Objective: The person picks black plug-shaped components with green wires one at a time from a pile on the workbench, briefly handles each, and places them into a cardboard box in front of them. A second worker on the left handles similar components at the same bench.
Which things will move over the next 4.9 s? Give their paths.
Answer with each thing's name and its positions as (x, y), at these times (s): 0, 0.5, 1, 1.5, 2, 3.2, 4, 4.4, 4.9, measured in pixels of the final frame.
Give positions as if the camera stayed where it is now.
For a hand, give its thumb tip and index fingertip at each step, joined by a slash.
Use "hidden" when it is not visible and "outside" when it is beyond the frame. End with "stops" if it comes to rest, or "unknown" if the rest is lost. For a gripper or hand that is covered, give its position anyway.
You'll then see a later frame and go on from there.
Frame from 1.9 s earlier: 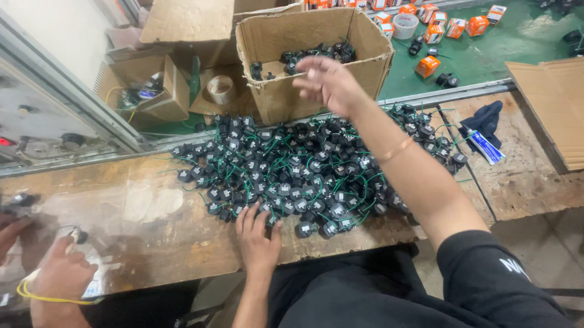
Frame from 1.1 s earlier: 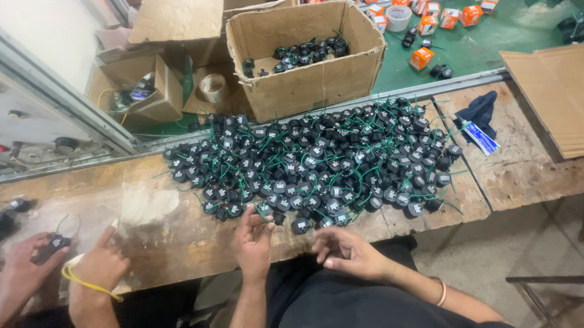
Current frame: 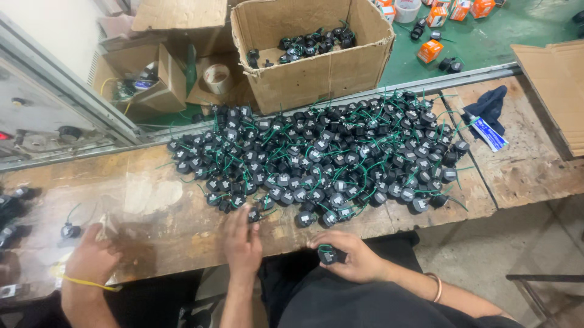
black component with green wire: (255, 215) (269, 240) (334, 238) (330, 249) (330, 250) hidden hidden hidden hidden
black component with green wire: (237, 200) (237, 200) (237, 200) (237, 200) (237, 200) (328, 246) (334, 253) (333, 249) (333, 259)
black component with green wire: (266, 202) (266, 202) (266, 202) (266, 202) (266, 202) (266, 202) (273, 209) (308, 246) (317, 258)
left hand: (256, 224)/(254, 211) (263, 234)/(270, 225) (316, 242)/(320, 235) (319, 247)/(319, 239) (275, 229)/(275, 229) (320, 241)/(319, 235) (270, 220)/(269, 207) (296, 235)/(297, 234) (317, 249)/(304, 249)
right hand: (324, 264)/(313, 245) (328, 262)/(313, 228) (321, 251)/(317, 232) (318, 262)/(317, 249) (320, 262)/(321, 250) (321, 259)/(318, 237) (316, 269)/(326, 253) (320, 266)/(309, 233) (321, 272)/(315, 249)

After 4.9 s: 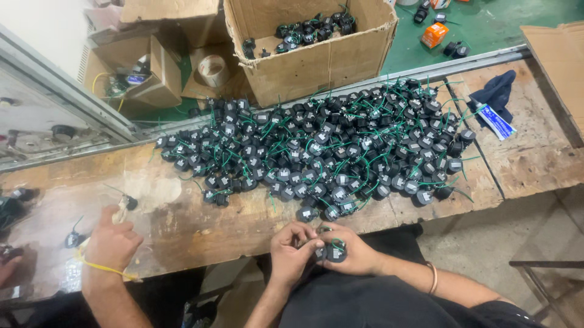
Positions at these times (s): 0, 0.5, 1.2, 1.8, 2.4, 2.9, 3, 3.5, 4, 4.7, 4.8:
black component with green wire: (336, 252) (345, 241) (346, 225) (349, 236) (309, 16) hidden hidden hidden hidden hidden hidden
black component with green wire: (319, 252) (326, 241) (330, 213) (334, 227) hidden hidden hidden hidden hidden hidden hidden
black component with green wire: hidden (275, 189) (300, 233) (322, 238) (278, 41) hidden hidden hidden hidden hidden hidden
black component with green wire: hidden hidden hidden hidden hidden (266, 205) (265, 212) (330, 231) (335, 241) (333, 230) hidden
black component with green wire: hidden hidden hidden hidden hidden hidden hidden hidden (307, 213) (293, 228) (325, 240)
left hand: (320, 243)/(307, 243) (281, 201)/(276, 193) (287, 221)/(282, 214) (325, 229)/(310, 232) (287, 203)/(282, 185) (266, 203)/(265, 191) (262, 207)/(260, 198) (320, 233)/(318, 227) (303, 220)/(299, 214) (293, 222)/(291, 214) (315, 228)/(315, 220)
right hand: (324, 265)/(318, 242) (327, 256)/(319, 240) (335, 236)/(324, 209) (328, 249)/(328, 221) (299, 15)/(302, 5) (293, 145)/(282, 130) (313, 200)/(294, 170) (323, 244)/(318, 234) (322, 253)/(324, 237) (327, 247)/(317, 217) (319, 252)/(312, 225)

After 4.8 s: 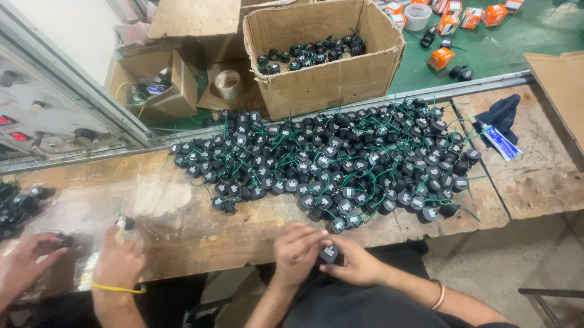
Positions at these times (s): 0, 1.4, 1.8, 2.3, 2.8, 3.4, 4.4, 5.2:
black component with green wire: (329, 253) (334, 236) hidden hidden hidden hidden hidden hidden
black component with green wire: (315, 215) (309, 233) (335, 250) (335, 254) (349, 253) (352, 249) (362, 239) (361, 236)
black component with green wire: hidden (306, 213) (306, 213) (306, 213) (294, 209) (333, 245) (344, 234) (345, 230)
black component with green wire: hidden hidden hidden hidden (307, 196) (307, 196) (309, 216) (331, 242)
left hand: (320, 241)/(320, 233) (301, 235)/(304, 226) (328, 249)/(331, 246) (314, 238)/(307, 231) (290, 213)/(271, 197) (325, 243)/(321, 240) (313, 227)/(312, 214) (320, 235)/(320, 233)
right hand: (322, 266)/(316, 238) (326, 260)/(322, 228) (329, 266)/(324, 243) (327, 269)/(328, 252) (327, 267)/(335, 252) (331, 261)/(332, 239) (346, 248)/(340, 226) (344, 247)/(341, 223)

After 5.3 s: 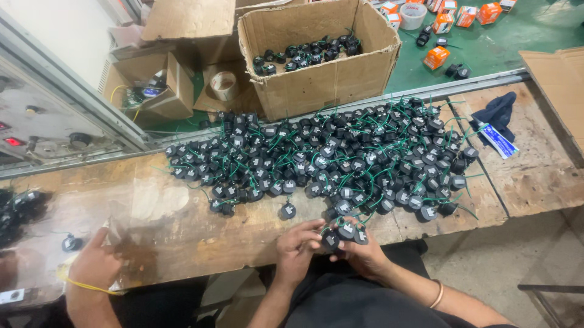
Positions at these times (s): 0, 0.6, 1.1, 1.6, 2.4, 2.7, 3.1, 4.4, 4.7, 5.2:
black component with green wire: (360, 236) (334, 61) hidden hidden hidden hidden hidden hidden hidden hidden
black component with green wire: (346, 231) (319, 56) hidden hidden hidden hidden hidden hidden hidden hidden
black component with green wire: (329, 241) (311, 77) hidden hidden hidden hidden hidden hidden hidden hidden
black component with green wire: (288, 211) (290, 210) (292, 229) (338, 251) (334, 254) (333, 253) (336, 242) (306, 74) hidden hidden
black component with green wire: hidden hidden hidden hidden (288, 215) (282, 213) (274, 211) (312, 56) hidden hidden
black component with green wire: hidden hidden hidden (293, 191) (293, 191) (298, 204) (298, 203) (302, 202) (279, 214) (324, 243)
left hand: (321, 241)/(319, 237) (300, 211)/(279, 198) (286, 220)/(287, 212) (334, 249)/(337, 237) (301, 207)/(290, 203) (302, 208)/(291, 196) (277, 214)/(264, 210) (300, 215)/(305, 208) (276, 208)/(274, 200) (318, 229)/(320, 225)
right hand: (342, 247)/(339, 226) (309, 61)/(318, 41) (286, 179)/(274, 166) (332, 261)/(330, 254) (333, 262)/(319, 247) (331, 261)/(321, 250) (329, 255)/(323, 232) (305, 61)/(312, 30) (273, 95)/(263, 80) (324, 256)/(312, 239)

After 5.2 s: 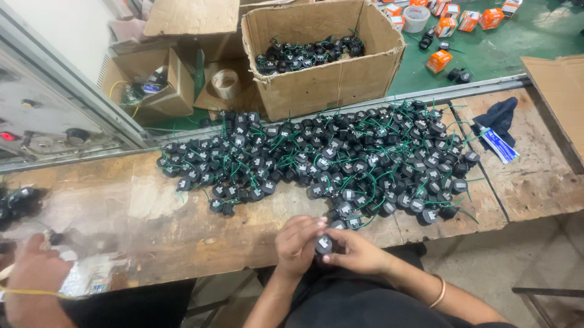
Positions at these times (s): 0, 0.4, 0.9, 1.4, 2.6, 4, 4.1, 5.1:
left hand: (318, 230)/(320, 227) (328, 241)/(317, 237) (299, 204)/(293, 196) (306, 205)/(298, 186) (312, 239)/(309, 232) (94, 260)/(91, 269) (68, 269)/(70, 279) (244, 255)/(240, 260)
right hand: (324, 258)/(311, 241) (326, 256)/(320, 241) (328, 256)/(321, 240) (329, 259)/(318, 247) (324, 268)/(316, 238) (323, 274)/(317, 256) (321, 276)/(316, 259) (324, 274)/(320, 256)

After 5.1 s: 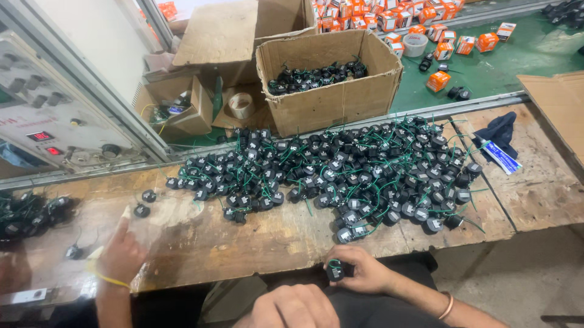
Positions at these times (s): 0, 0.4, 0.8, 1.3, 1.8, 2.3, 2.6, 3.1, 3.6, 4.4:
black component with green wire: (335, 271) (336, 270) (336, 270) (343, 254) (344, 258) hidden hidden hidden hidden hidden
black component with green wire: hidden hidden hidden (256, 225) (295, 239) (343, 257) (339, 264) (348, 269) (354, 260) (348, 265)
black component with green wire: (229, 212) (229, 212) (229, 212) (246, 217) (245, 218) (245, 218) (245, 218) hidden hidden (335, 263)
black component with green wire: hidden hidden hidden hidden (260, 216) (260, 216) (260, 216) (260, 219) (249, 234) (251, 231)
left hand: (255, 258)/(250, 263) (317, 280)/(303, 281) (260, 224)/(246, 220) (264, 228)/(254, 218) (250, 228)/(247, 222) (329, 247)/(330, 243) (334, 254)/(320, 252) (251, 226)/(245, 210) (231, 232)/(230, 220) (330, 253)/(337, 245)
right hand: (333, 285)/(328, 267) (333, 286)/(329, 266) (333, 283)/(329, 267) (339, 269)/(329, 242) (335, 264)/(326, 257) (336, 273)/(329, 254) (333, 273)/(332, 258) (328, 283)/(341, 270) (333, 272)/(340, 261) (329, 278)/(327, 256)

